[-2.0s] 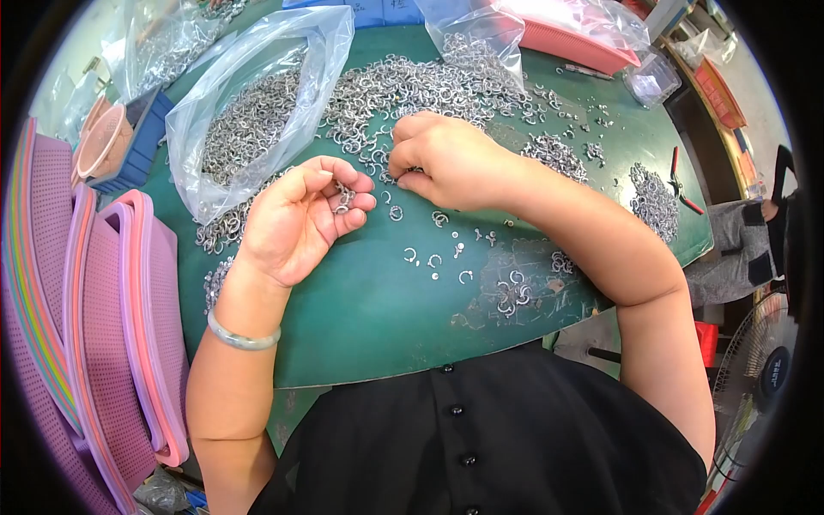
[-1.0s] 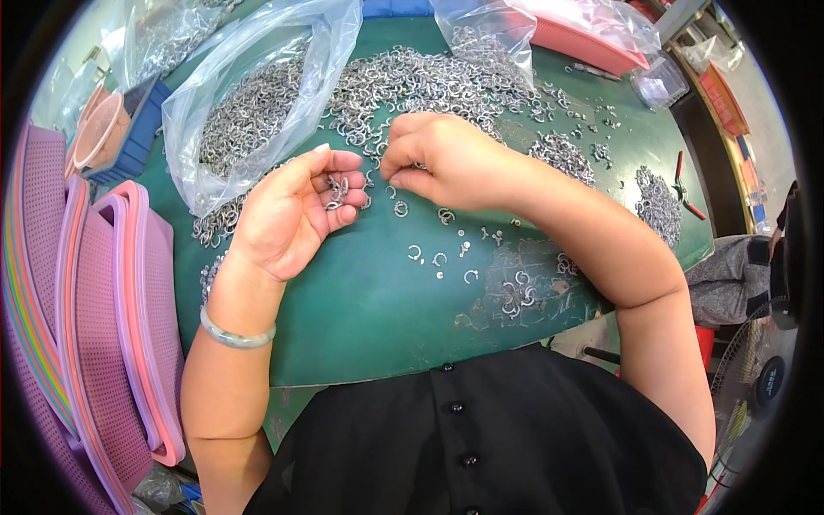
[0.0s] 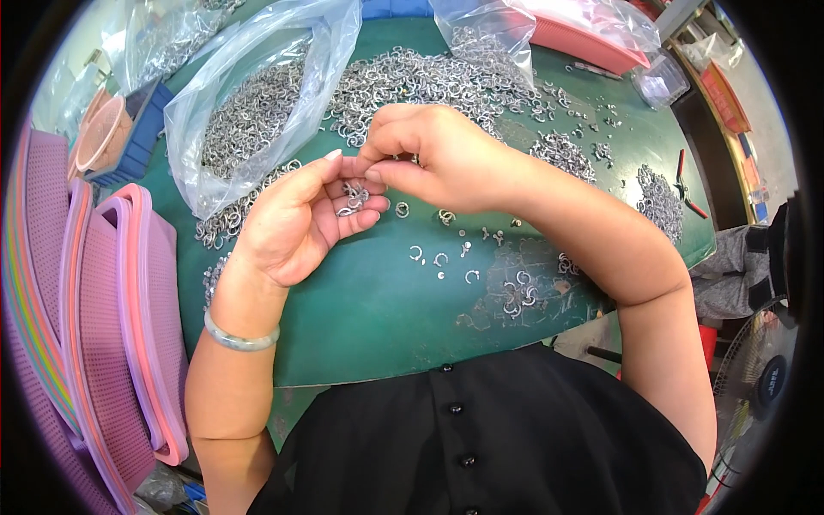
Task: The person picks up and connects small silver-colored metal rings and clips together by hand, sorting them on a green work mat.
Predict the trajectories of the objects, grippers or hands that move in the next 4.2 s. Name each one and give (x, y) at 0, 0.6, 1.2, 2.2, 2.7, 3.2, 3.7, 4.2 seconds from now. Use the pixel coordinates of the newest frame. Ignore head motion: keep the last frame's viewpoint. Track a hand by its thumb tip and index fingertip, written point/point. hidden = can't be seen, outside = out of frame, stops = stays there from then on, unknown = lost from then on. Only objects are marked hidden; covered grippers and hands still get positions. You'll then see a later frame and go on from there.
small bunch of silver C-shaped rings: (353, 198) (229, 114) hidden hidden hidden hidden hidden hidden
left hand: (331, 150)/(372, 164) (228, 87)/(245, 78) (313, 169)/(323, 158) (325, 201)/(320, 194) (325, 203)/(326, 196) (305, 190)/(309, 182) (312, 193)/(314, 182) (352, 195)/(351, 183)
right hand: (383, 177)/(374, 169) (417, 207)/(405, 198) (407, 203)/(389, 201) (390, 180)/(377, 181) (382, 192)/(372, 187) (355, 194)/(352, 193) (397, 214)/(403, 212) (474, 235)/(470, 231)

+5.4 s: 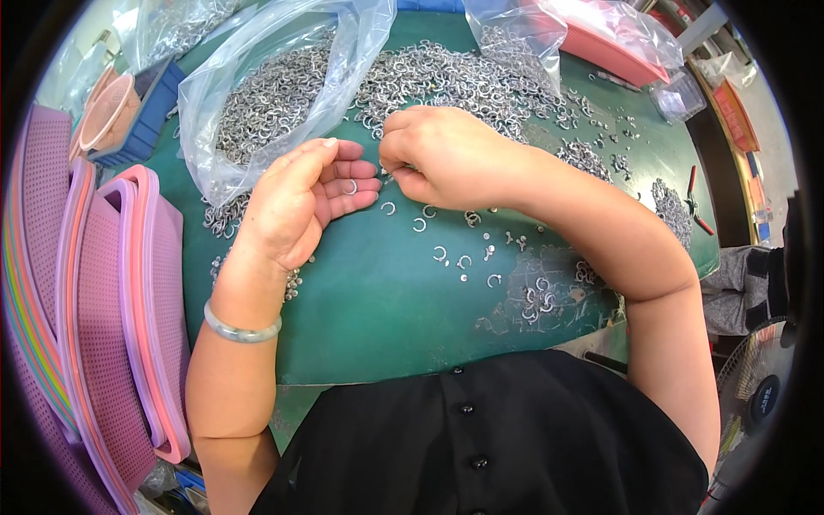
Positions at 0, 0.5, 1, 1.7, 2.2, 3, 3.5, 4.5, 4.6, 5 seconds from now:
left hand: (331, 140)/(360, 150) (316, 133)/(359, 145) (353, 175)/(358, 136) (344, 174)/(350, 133) (353, 158)/(364, 156) (354, 159)/(364, 153) (337, 157)/(363, 148) (357, 191)/(372, 177) (357, 198)/(371, 191) (342, 190)/(358, 187)
right hand: (404, 173)/(405, 170) (390, 146)/(383, 135) (401, 153)/(393, 148) (399, 145)/(396, 140) (382, 152)/(377, 141) (392, 141)/(384, 133) (401, 139)/(392, 133) (418, 160)/(410, 156) (417, 162)/(406, 156) (393, 164)/(385, 158)

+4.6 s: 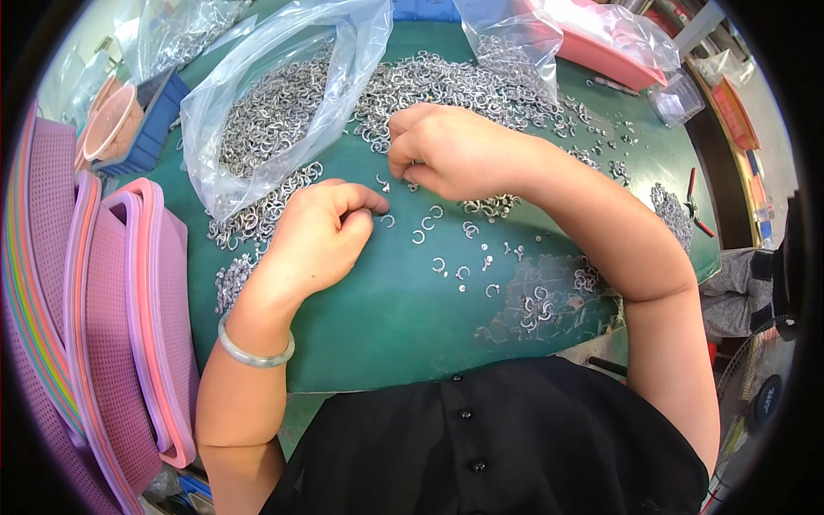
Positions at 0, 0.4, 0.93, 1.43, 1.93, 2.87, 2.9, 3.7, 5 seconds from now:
left hand: (357, 211)/(371, 203) (343, 202)/(358, 199) (351, 202)/(365, 193) (390, 178)/(385, 172) (392, 176)/(388, 180) (400, 179)/(391, 171) (399, 178)/(391, 170) (370, 181)/(388, 168) (366, 154)/(369, 157)
right hand: (415, 174)/(405, 169) (392, 177)/(384, 171) (460, 197)/(463, 188) (553, 324)/(559, 312) (532, 256)/(528, 244) (439, 152)/(438, 152) (439, 150)/(439, 149) (418, 178)/(423, 175) (418, 169)/(415, 164)

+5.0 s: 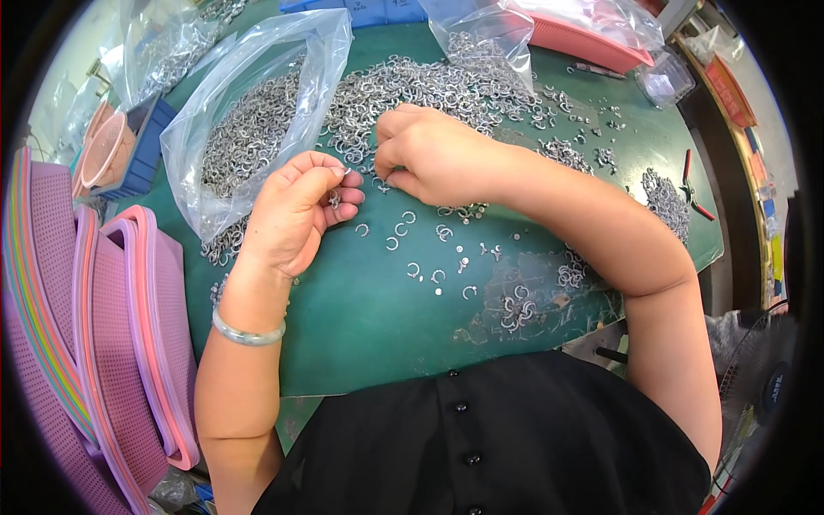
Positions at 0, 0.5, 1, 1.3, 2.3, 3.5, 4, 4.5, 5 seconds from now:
small bunch of silver C-shaped rings: (333, 198) (337, 201) hidden hidden hidden (352, 185) (228, 137) hidden hidden
left hand: (337, 166)/(341, 169) (343, 172)/(345, 169) (358, 176)/(359, 167) (353, 172)/(355, 161) (350, 169)/(353, 158) (333, 148)/(363, 154) (215, 112)/(231, 100) (285, 108)/(291, 95) (438, 221)/(438, 205)
right hand: (393, 175)/(389, 171) (392, 171)/(391, 168) (392, 163)/(389, 156) (389, 164)/(386, 159) (383, 175)/(378, 164) (383, 171)/(374, 158) (463, 181)/(455, 175) (456, 212)/(448, 203) (467, 202)/(464, 197)

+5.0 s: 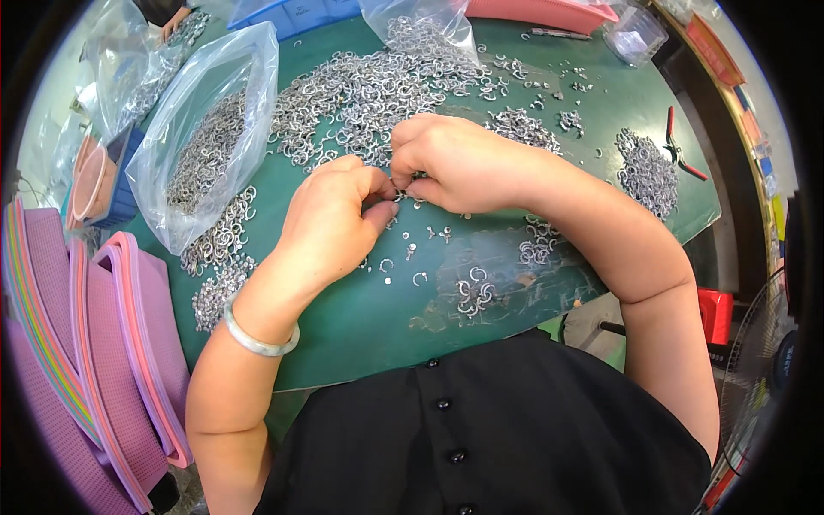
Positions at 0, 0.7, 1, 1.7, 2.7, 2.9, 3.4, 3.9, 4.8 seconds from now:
left hand: (388, 210)/(386, 195) (382, 203)/(376, 198) (366, 183)/(365, 190) (367, 185)/(382, 172) (364, 185)/(380, 174) (364, 188)/(380, 171) (371, 188)/(385, 183) (375, 189)/(390, 185) (413, 192)/(418, 188)
right hand: (416, 187)/(411, 182) (431, 193)/(426, 189) (428, 199)/(429, 190) (422, 181)/(422, 178) (443, 188)/(447, 184) (447, 184)/(451, 180) (483, 199)/(482, 195) (448, 171)/(447, 169) (437, 188)/(432, 178)

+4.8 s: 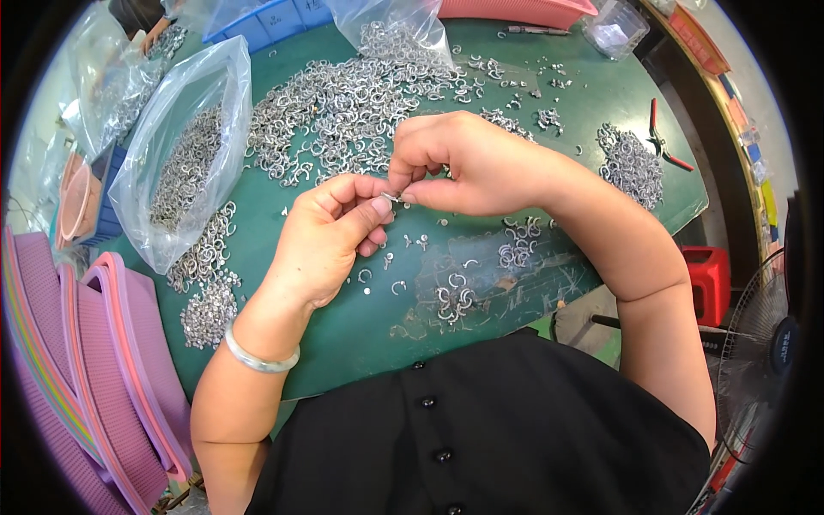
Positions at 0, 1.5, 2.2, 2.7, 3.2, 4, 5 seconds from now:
right hand: (412, 196)/(407, 186) (425, 193)/(426, 184) (421, 188)/(424, 183) (448, 207)/(451, 200) (419, 169)/(422, 166) (424, 170)/(416, 162) (417, 168)/(418, 166)

